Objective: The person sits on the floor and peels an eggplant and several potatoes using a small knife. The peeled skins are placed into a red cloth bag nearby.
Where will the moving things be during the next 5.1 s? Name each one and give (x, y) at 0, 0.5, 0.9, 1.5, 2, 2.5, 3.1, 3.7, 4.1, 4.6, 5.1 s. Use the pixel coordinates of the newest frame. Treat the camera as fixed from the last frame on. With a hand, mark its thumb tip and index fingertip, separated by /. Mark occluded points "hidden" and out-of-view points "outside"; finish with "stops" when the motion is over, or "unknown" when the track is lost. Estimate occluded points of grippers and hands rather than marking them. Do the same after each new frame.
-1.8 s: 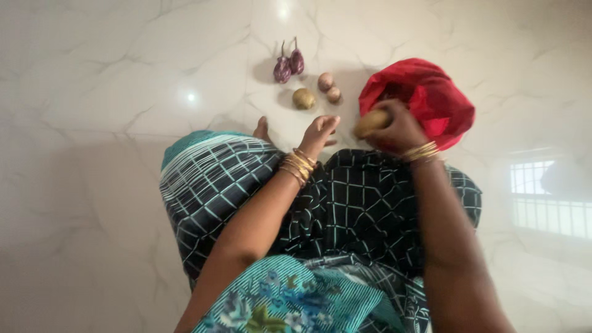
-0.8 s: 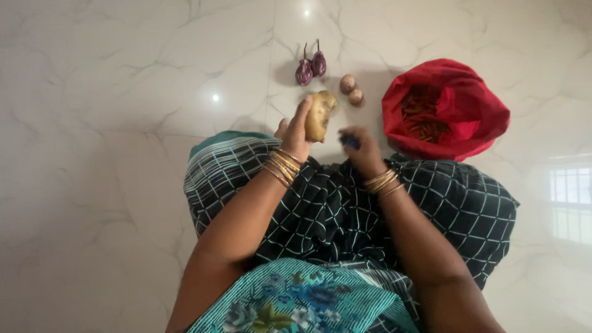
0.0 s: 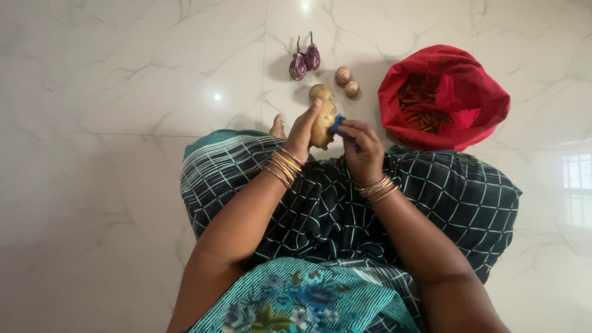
large oblong potato: (323, 124) (319, 124) (321, 122) (323, 124) (321, 121) (322, 119) (317, 118) (320, 124) (324, 128) (317, 122) (331, 139)
small blue peeler: (340, 127) (335, 133) (337, 131) (347, 128) (351, 126) (345, 130) (332, 133) (342, 129) (349, 130) (331, 138) (357, 127)
left hand: (314, 102)/(333, 113) (317, 107)/(324, 109) (316, 106)/(324, 108) (324, 113)/(328, 112) (330, 127)/(321, 107) (327, 122)/(320, 104) (309, 101)/(315, 103) (315, 105)/(321, 107) (320, 109)/(329, 112) (307, 101)/(316, 105) (334, 118)/(339, 122)
right hand: (344, 136)/(341, 129) (340, 141)/(334, 132) (340, 138)/(336, 129) (346, 131)/(346, 123) (346, 129)/(350, 120) (344, 134)/(344, 125) (334, 141)/(332, 132) (338, 136)/(338, 129) (347, 131)/(347, 124) (329, 144)/(328, 136) (353, 128)/(355, 119)

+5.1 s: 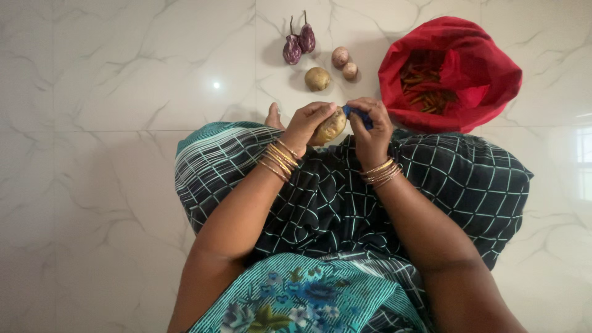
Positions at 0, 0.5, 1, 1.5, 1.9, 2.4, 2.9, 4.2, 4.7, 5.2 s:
large oblong potato: (328, 127) (323, 115) (325, 111) (331, 111) (322, 103) (331, 115) (316, 110) (317, 119) (313, 115) (317, 118)
small blue peeler: (354, 114) (346, 119) (352, 110) (364, 108) (353, 110) (363, 108) (340, 122) (328, 111) (333, 117) (338, 114)
left hand: (330, 105)/(336, 109) (320, 98)/(325, 98) (314, 99)/(318, 98) (326, 103)/(329, 96) (316, 97)/(312, 92) (329, 108)/(329, 99) (306, 92)/(309, 90) (305, 99)/(313, 102) (302, 92)/(316, 98) (309, 96)/(321, 101)
right hand: (350, 114)/(351, 105) (344, 120)/(342, 111) (347, 114)/(348, 104) (360, 105)/(360, 97) (349, 112)/(350, 104) (359, 107)/(359, 99) (338, 124)/(335, 115) (337, 120)/(326, 111) (338, 124)/(331, 111) (340, 120)/(335, 105)

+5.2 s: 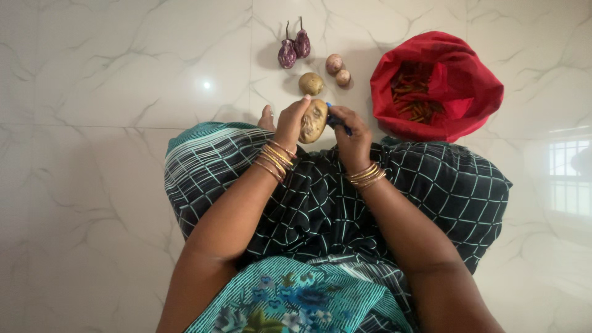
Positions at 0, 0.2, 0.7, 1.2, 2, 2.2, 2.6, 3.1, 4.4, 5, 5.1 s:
large oblong potato: (313, 121) (312, 123) (305, 115) (302, 114) (315, 120) (318, 121) (312, 117) (304, 109) (293, 107) (317, 129) (312, 124)
small blue peeler: (334, 117) (325, 112) (321, 118) (322, 125) (334, 117) (335, 114) (326, 112) (314, 118) (307, 119) (326, 107) (320, 110)
left hand: (306, 99)/(317, 104) (308, 100)/(317, 103) (296, 93)/(308, 98) (288, 92)/(300, 97) (309, 99)/(312, 104) (312, 100)/(315, 104) (300, 98)/(308, 97) (292, 94)/(300, 93) (274, 88)/(284, 92) (315, 106)/(324, 109) (311, 103)/(319, 105)
right hand: (336, 124)/(331, 109) (334, 128)/(324, 117) (329, 130)/(321, 116) (323, 131)/(320, 116) (336, 124)/(335, 112) (337, 123)/(334, 111) (334, 126)/(324, 113) (324, 136)/(311, 128) (318, 137)/(306, 127) (335, 124)/(323, 116) (328, 129)/(316, 120)

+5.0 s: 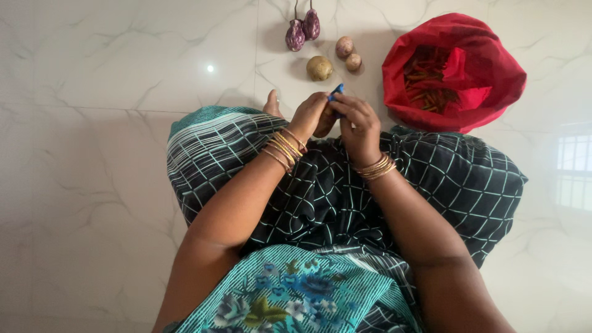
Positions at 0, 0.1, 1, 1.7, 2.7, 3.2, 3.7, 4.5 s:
large oblong potato: (326, 118) (320, 113) (318, 108) (321, 113) (329, 109) (332, 118) (317, 106) (316, 96)
small blue peeler: (337, 94) (331, 97) (327, 103) (333, 99) (351, 105) (351, 102) (329, 101) (330, 101)
left hand: (325, 94)/(333, 97) (320, 90)/(328, 93) (315, 84)/(326, 96) (315, 94)/(317, 89) (325, 86)/(331, 98) (329, 90)/(333, 106) (310, 82)/(316, 92) (310, 78)/(315, 81)
right hand: (345, 112)/(334, 104) (338, 118)/(326, 108) (336, 124)/(323, 116) (341, 117)/(330, 109) (350, 108)/(347, 93) (351, 108)/(350, 93) (335, 122)/(323, 111) (338, 119)/(326, 105)

